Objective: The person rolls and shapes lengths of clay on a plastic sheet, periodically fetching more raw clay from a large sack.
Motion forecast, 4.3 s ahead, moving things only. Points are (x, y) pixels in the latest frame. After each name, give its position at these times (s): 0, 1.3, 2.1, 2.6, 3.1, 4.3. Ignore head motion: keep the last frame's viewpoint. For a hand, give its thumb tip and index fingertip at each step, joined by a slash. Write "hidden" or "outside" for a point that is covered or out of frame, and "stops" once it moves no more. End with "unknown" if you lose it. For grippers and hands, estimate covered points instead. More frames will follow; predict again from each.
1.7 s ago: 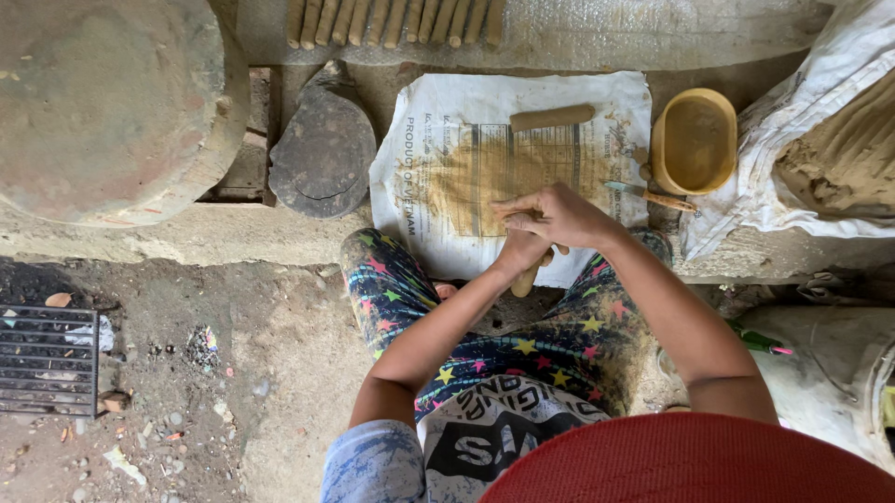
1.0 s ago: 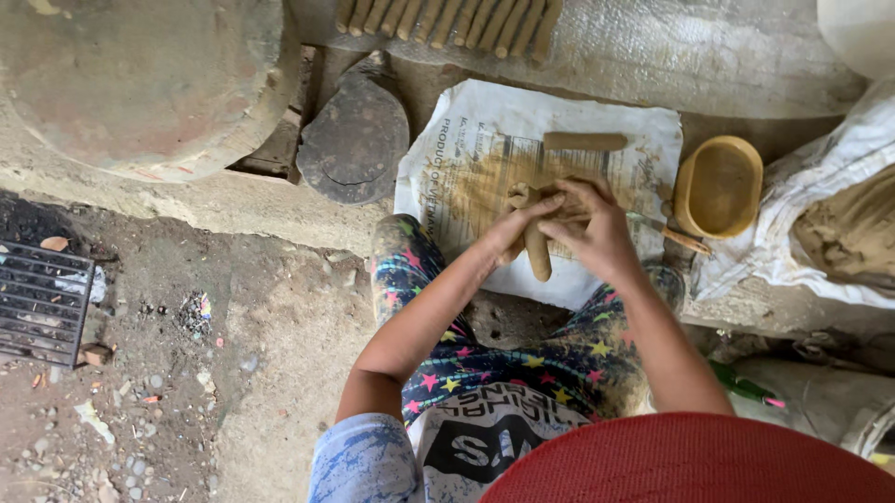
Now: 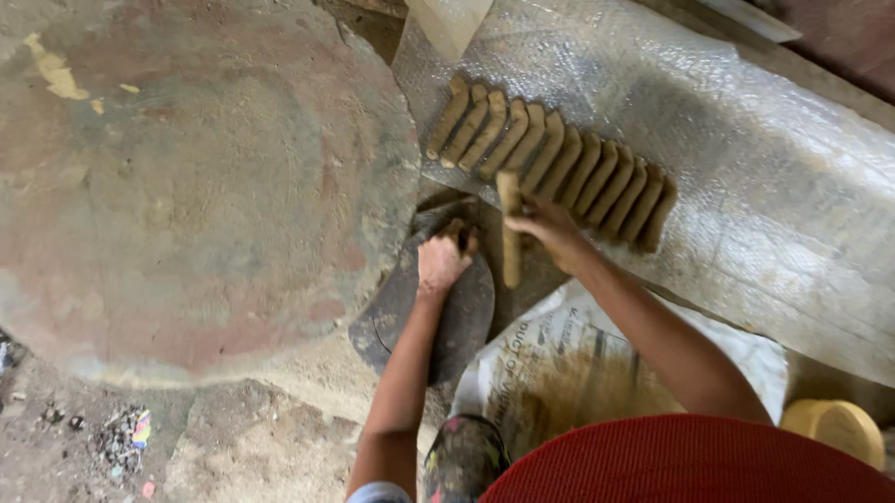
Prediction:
rolled clay stick: (510, 231) hidden (400, 123) stops
rolled clay stick: hidden hidden (700, 380) (642, 438) (650, 359) (636, 404)
left hand: (472, 234)/(462, 227) (480, 230)/(475, 219) (442, 316)/(443, 302) (592, 467)/(594, 428) (626, 306)/(625, 271) (596, 408)/(625, 375)
right hand: (507, 221)/(508, 197) (496, 132)/(498, 122) (669, 381)/(670, 354) (589, 454)/(634, 428) (638, 301)/(689, 281) (594, 401)/(629, 369)

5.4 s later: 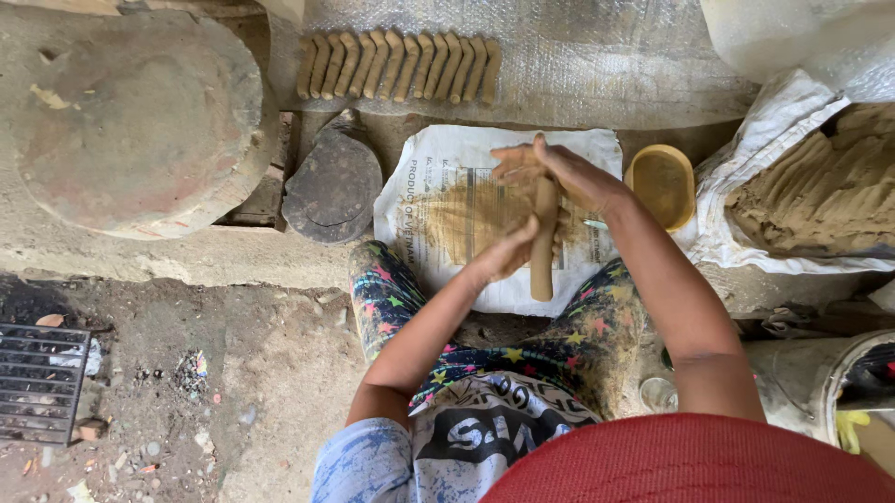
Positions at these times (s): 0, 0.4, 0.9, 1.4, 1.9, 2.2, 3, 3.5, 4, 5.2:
rolled clay stick: (543, 238) (522, 252) (522, 238) (512, 259) (499, 230) (490, 207) (396, 103) (266, 12) hidden (298, 56)
left hand: (536, 219)/(566, 212) (560, 231)/(554, 231) (559, 231)/(550, 227) (548, 222)/(539, 227) (512, 182)/(527, 180) (505, 176)/(513, 153) (364, 115)/(359, 122) (359, 107)/(354, 108) (390, 123)/(382, 112) (358, 122)/(353, 126)
right hand: (540, 142)/(499, 157) (502, 198)/(487, 204) (495, 194)/(487, 217) (488, 215)/(480, 212) (513, 188)/(513, 155) (488, 221)/(505, 160) (390, 102)/(394, 74) (267, 23)/outside (271, 13)/(258, 1) (527, 185)/(527, 164)

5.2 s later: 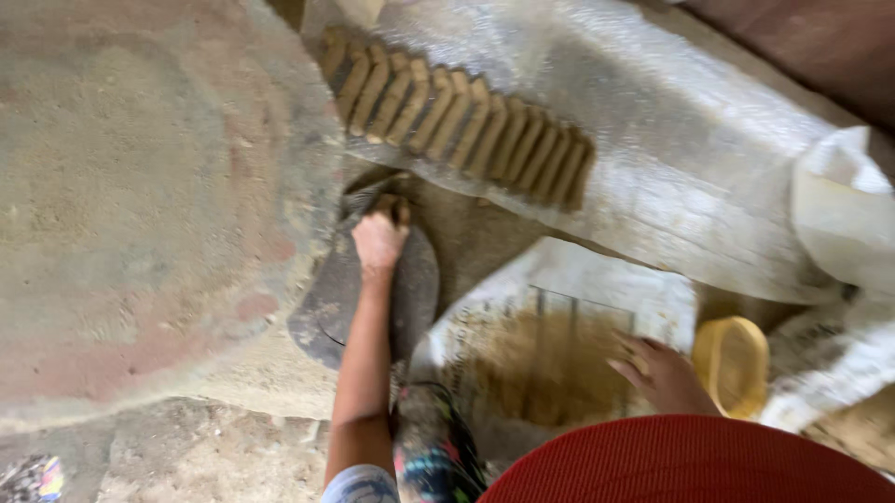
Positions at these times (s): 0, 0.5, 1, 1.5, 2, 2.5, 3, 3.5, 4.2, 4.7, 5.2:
left hand: (402, 202)/(393, 204) (519, 331)/(503, 309) (539, 403)/(517, 340) (528, 427)/(512, 362) (594, 462)/(600, 410) outside/(724, 480) (890, 500)/(873, 456) (891, 481)/(871, 460) outside/(873, 464) outside outside
right hand: (610, 361)/(608, 328) (651, 486)/(652, 448) (558, 432)/(583, 387) outside/(702, 482) (836, 393)/(871, 381) (849, 355)/(889, 345) (839, 349)/(862, 341) (828, 371)/(856, 369) outside outside outside

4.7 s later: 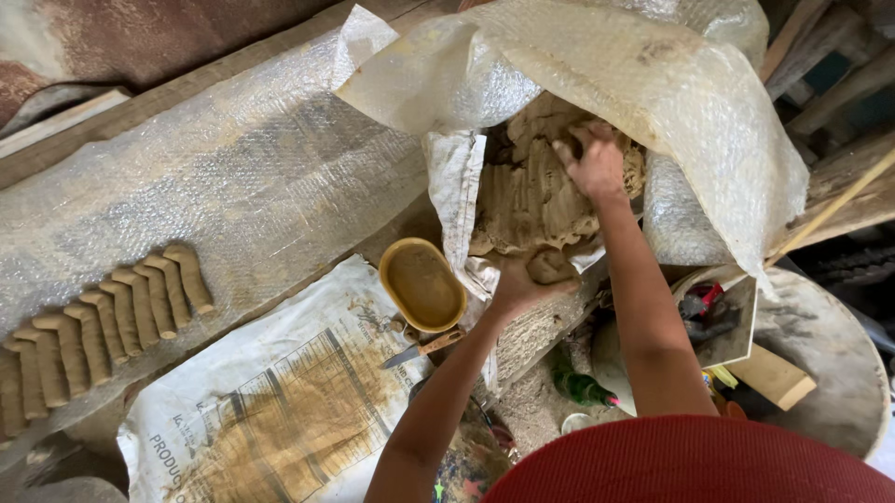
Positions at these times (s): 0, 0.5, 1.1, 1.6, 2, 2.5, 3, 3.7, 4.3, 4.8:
lump of raw clay: (550, 265) (569, 248) (565, 251) (485, 326) (504, 322) (475, 392) (482, 391) (498, 393) (480, 386) (473, 383)
left hand: (573, 287)/(554, 250) (584, 274)/(570, 231) (581, 278)/(570, 235) (491, 317)/(482, 300) (473, 312)/(481, 317) (438, 370)/(480, 364) (446, 365)/(486, 365) (474, 372)/(494, 369) (447, 367)/(485, 362) (437, 363)/(476, 355)
right hand: (556, 147)/(575, 132) (554, 131)/(575, 140) (559, 160)/(578, 190) (557, 258)/(567, 293) (498, 379)/(511, 345) (587, 184)/(594, 168) (582, 178)/(604, 169) (573, 177)/(597, 167) (577, 281)/(576, 294) (578, 200)/(613, 158)

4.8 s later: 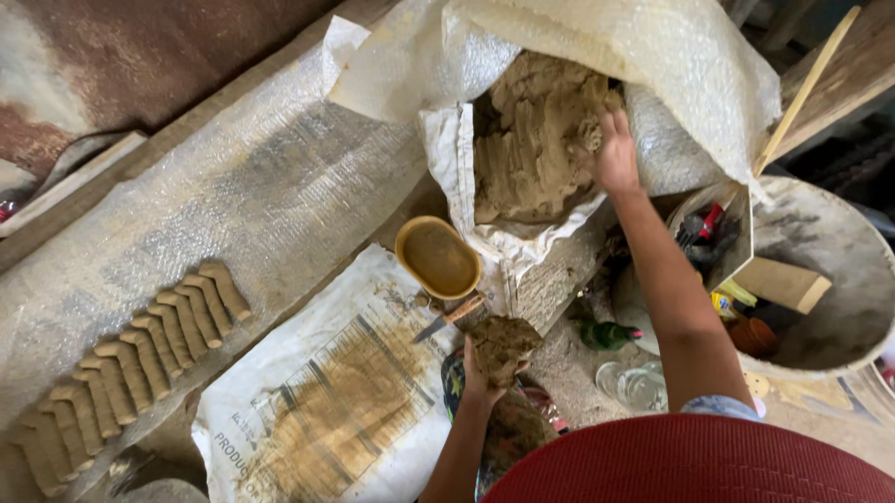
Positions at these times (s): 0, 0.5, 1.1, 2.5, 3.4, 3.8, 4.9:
lump of raw clay: (502, 348) (494, 353) (503, 351) (498, 352) (452, 417) (454, 451) (415, 479)
left hand: (465, 334)/(501, 322) (456, 340)/(498, 329) (464, 339)/(503, 327) (456, 340)/(497, 327) (406, 410)/(438, 385) (406, 458)/(432, 418) (443, 489)/(425, 443)
right hand: (575, 155)/(602, 107) (581, 132)/(588, 102) (592, 133)/(615, 83) (525, 157)/(544, 151) (475, 426)/(476, 397) (466, 497)/(427, 415) (426, 487)/(392, 439)

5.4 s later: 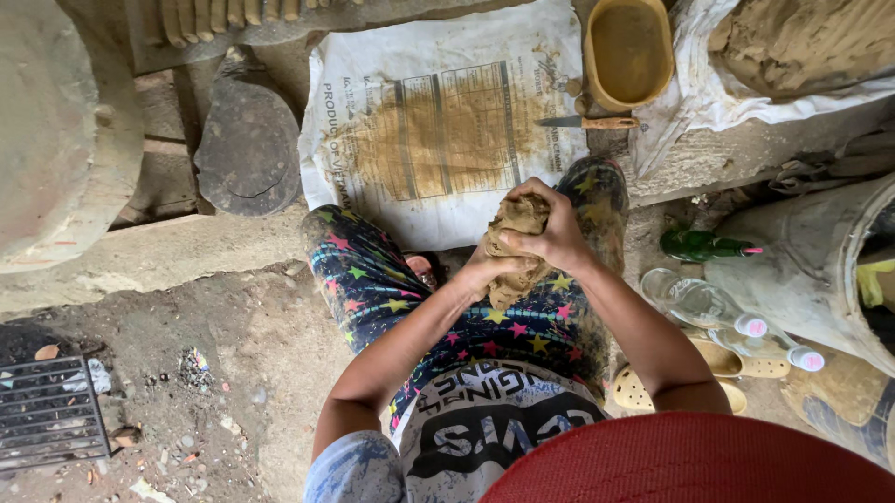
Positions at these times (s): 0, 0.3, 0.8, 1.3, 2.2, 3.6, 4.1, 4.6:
lump of raw clay: (516, 249) (522, 240) (490, 244) (509, 243) (502, 257) (500, 223) (502, 232) (480, 233)
left hand: (528, 265)/(527, 229) (537, 260)/(531, 233) (487, 260)/(486, 230) (514, 254)/(523, 247) (523, 274)/(521, 250) (518, 246)/(498, 201) (520, 249)/(520, 222) (495, 251)/(491, 215)
right hand: (504, 238)/(509, 209) (518, 215)/(528, 202) (493, 226)/(480, 161) (488, 215)/(511, 191) (480, 228)/(486, 207) (502, 208)/(486, 170) (483, 214)/(489, 184) (561, 91)/(550, 63)

